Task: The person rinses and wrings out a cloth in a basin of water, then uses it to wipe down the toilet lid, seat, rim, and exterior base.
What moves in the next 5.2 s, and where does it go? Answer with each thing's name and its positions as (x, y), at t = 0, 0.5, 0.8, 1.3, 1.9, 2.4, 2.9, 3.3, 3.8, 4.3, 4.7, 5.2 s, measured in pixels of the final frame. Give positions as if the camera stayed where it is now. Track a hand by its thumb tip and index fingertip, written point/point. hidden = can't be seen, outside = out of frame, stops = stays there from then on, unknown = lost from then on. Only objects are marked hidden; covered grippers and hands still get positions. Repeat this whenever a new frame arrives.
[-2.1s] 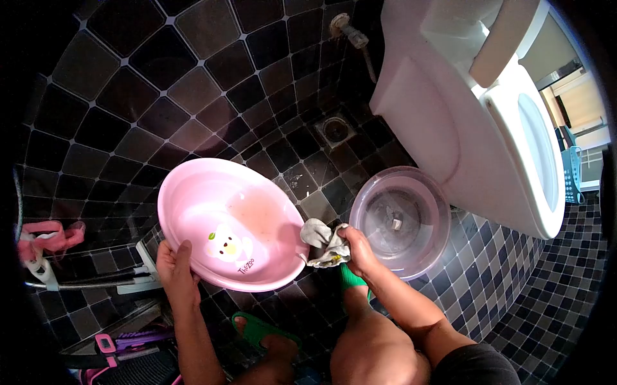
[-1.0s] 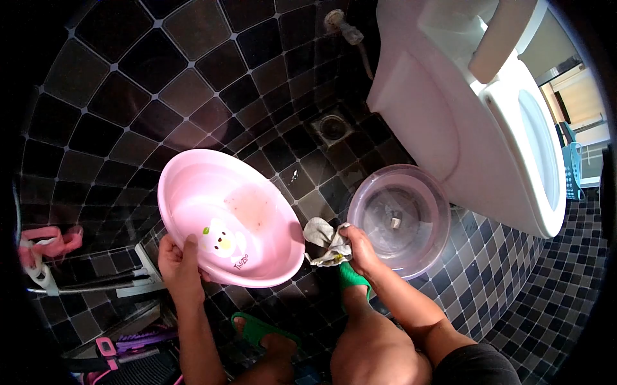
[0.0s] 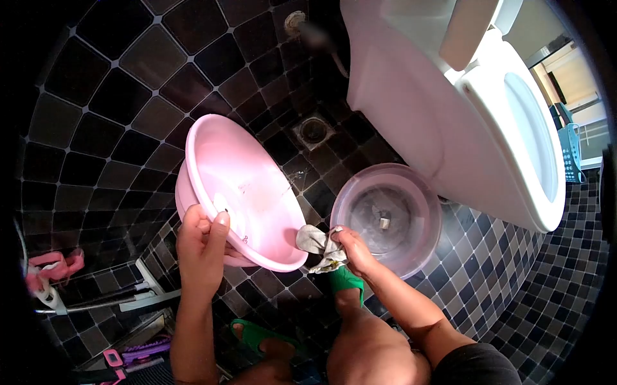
pink plastic basin with bear print: (239, 195) (238, 185) (231, 189) (239, 222) (239, 227) (241, 221) (241, 224) (244, 224) (242, 223) (243, 222) (234, 231) (235, 239)
grey-white cleaning cloth: (321, 248) (323, 246) (314, 244) (246, 249) (242, 255) stops
left hand: (220, 210)/(223, 211) (250, 227)/(241, 237) (223, 240)/(217, 243) (197, 269)/(192, 260) (199, 271)/(195, 264) (195, 262)/(193, 254) (194, 258)/(193, 252) (196, 252)/(195, 248) (193, 250)/(193, 249) (186, 241)/(193, 246) (185, 253)/(186, 251) (187, 260)/(184, 258)
right hand: (333, 231)/(328, 236) (335, 229)/(330, 232) (329, 228)/(323, 232) (253, 243)/(256, 237) (400, 209)/(395, 211) (202, 228)/(189, 223) (392, 209)/(389, 205) (222, 185)/(202, 188) (391, 200)/(381, 196) (236, 253)/(234, 265) (382, 209)/(375, 206) (259, 195)/(246, 187)

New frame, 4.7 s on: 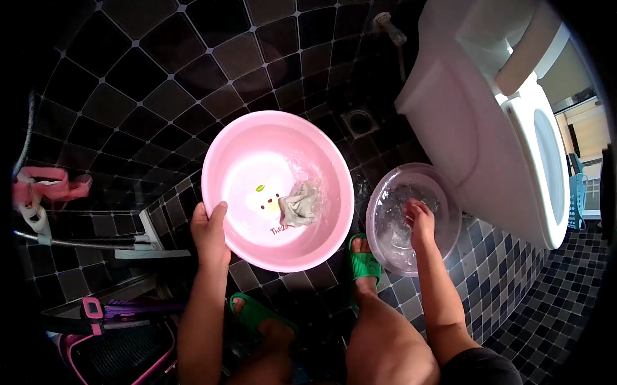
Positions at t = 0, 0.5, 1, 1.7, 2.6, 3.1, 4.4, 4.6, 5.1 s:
pink plastic basin with bear print: (277, 191) (278, 197) (272, 195) (257, 173) (249, 163) (241, 186) (241, 204) stops
grey-white cleaning cloth: (300, 205) (300, 205) (280, 223) (288, 240) (299, 240) (311, 238) (405, 220) (432, 212) (438, 261)
left hand: (222, 199)/(222, 198) (225, 205)/(221, 204) (227, 218)/(222, 216) (227, 225)/(227, 233) (232, 235)/(228, 244) (194, 236)/(187, 231) (179, 243)/(171, 233) (184, 232)/(171, 201) (410, 245)/(395, 207)
right hand: (413, 203)/(407, 200) (333, 151)/(319, 141) (285, 223)/(284, 217) (297, 241)/(290, 230) (301, 234)/(294, 223) (314, 230)/(305, 219) (403, 215)/(409, 220) (419, 215)/(426, 208) (500, 221)/(496, 213)

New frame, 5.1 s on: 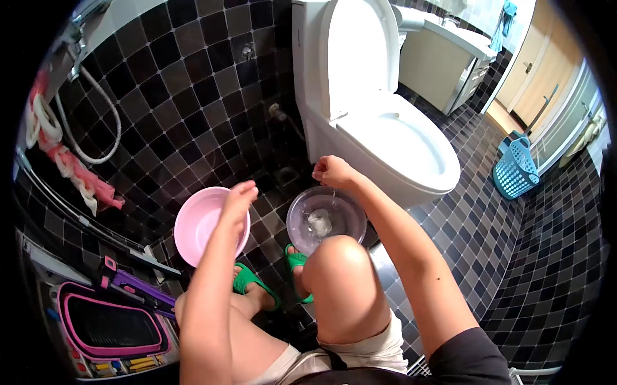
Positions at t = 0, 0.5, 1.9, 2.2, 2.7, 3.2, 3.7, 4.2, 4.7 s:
grey-white cleaning cloth: (319, 222) (319, 222) (309, 245) (299, 248) (287, 244) (291, 243) (294, 248) (285, 218) (294, 236)
translucent purple basin: (326, 221) (323, 223) (294, 243) stops
left hand: (256, 187)/(254, 180) (286, 226)/(289, 225) (276, 255)/(272, 248) (271, 263)/(267, 258) (272, 237)/(280, 239) (278, 234)/(286, 232) (265, 249)/(276, 251) (267, 244)/(276, 244) (277, 245)/(284, 248)
right hand: (315, 174)/(316, 174) (300, 207)/(301, 205) (309, 259)/(305, 246) (305, 257)/(299, 252) (283, 240)/(281, 236) (296, 225)/(300, 231) (301, 236)/(304, 239) (282, 210)/(286, 211) (292, 248)/(287, 242)

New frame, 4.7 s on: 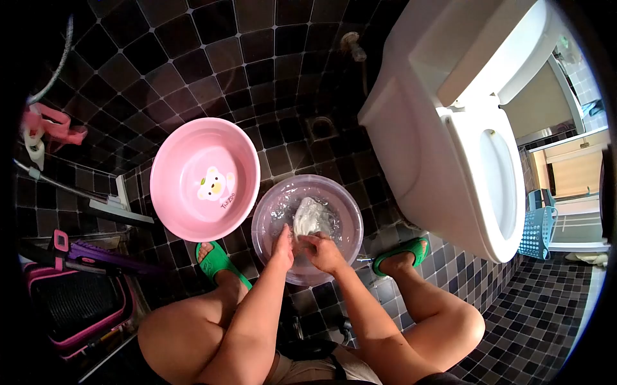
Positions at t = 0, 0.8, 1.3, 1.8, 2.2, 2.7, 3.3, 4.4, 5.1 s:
grey-white cleaning cloth: (310, 219) (297, 242) (298, 228) (292, 238) (305, 236) (304, 241) (338, 239) (323, 250) (347, 238)
left hand: (285, 223)/(291, 225) (279, 213)/(280, 221) (284, 223)/(295, 220) (283, 214)/(295, 217) (296, 231)/(297, 225) (291, 221)/(305, 224) (306, 222)/(325, 216) (315, 238)/(327, 229) (334, 218)/(320, 200)
right hand: (308, 246)/(303, 234) (305, 225)/(302, 217) (320, 228)/(320, 219) (288, 238)/(288, 230) (316, 212)/(322, 210) (307, 227)/(301, 224) (339, 234)/(341, 221) (340, 230)/(327, 250) (379, 250)/(393, 231)

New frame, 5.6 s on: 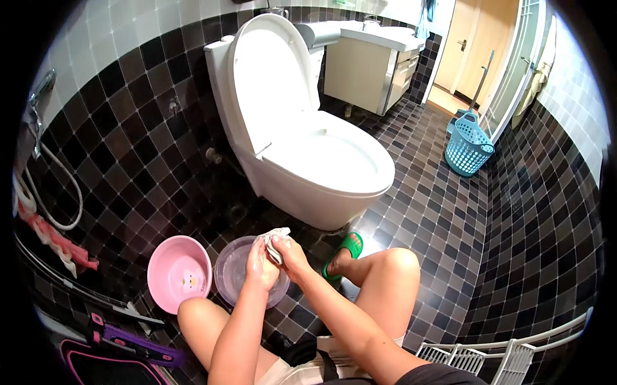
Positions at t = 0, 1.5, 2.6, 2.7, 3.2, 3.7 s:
grey-white cleaning cloth: (276, 244) (371, 182) (309, 118) (300, 125) (302, 169) (299, 164)
left hand: (263, 235)/(271, 229) (292, 197)/(293, 191) (269, 210)/(272, 205) (271, 206)/(273, 204) (270, 195)/(272, 190) (253, 199)/(256, 195)
right hand: (274, 235)/(271, 235) (358, 191)/(375, 174) (296, 121)/(306, 112) (287, 128)/(297, 118) (312, 182)/(302, 165) (301, 188)/(289, 173)

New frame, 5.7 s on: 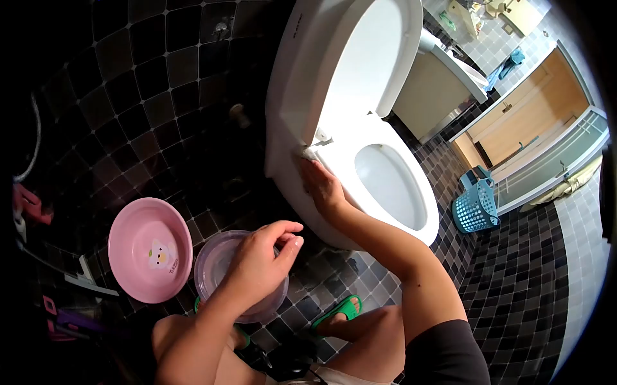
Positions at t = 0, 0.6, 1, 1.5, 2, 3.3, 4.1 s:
grey-white cleaning cloth: (308, 156) (369, 220) (352, 197) (432, 239) (424, 186) (440, 269) (429, 241)
white toilet seat: (384, 181) (384, 181) (384, 181) (384, 181) (384, 181) (388, 182) (384, 71)
left hand: (299, 239)/(297, 225) (307, 248)/(307, 234) (328, 235)/(329, 224) (359, 227)/(358, 219) (398, 214)/(392, 213) (393, 239)/(402, 211) (398, 45)/(399, 22)
right hand: (316, 182)/(302, 166) (372, 245)/(363, 228) (358, 231)/(350, 212) (417, 246)/(437, 233) (420, 192)/(429, 177) (444, 269)/(439, 263) (432, 244)/(429, 236)

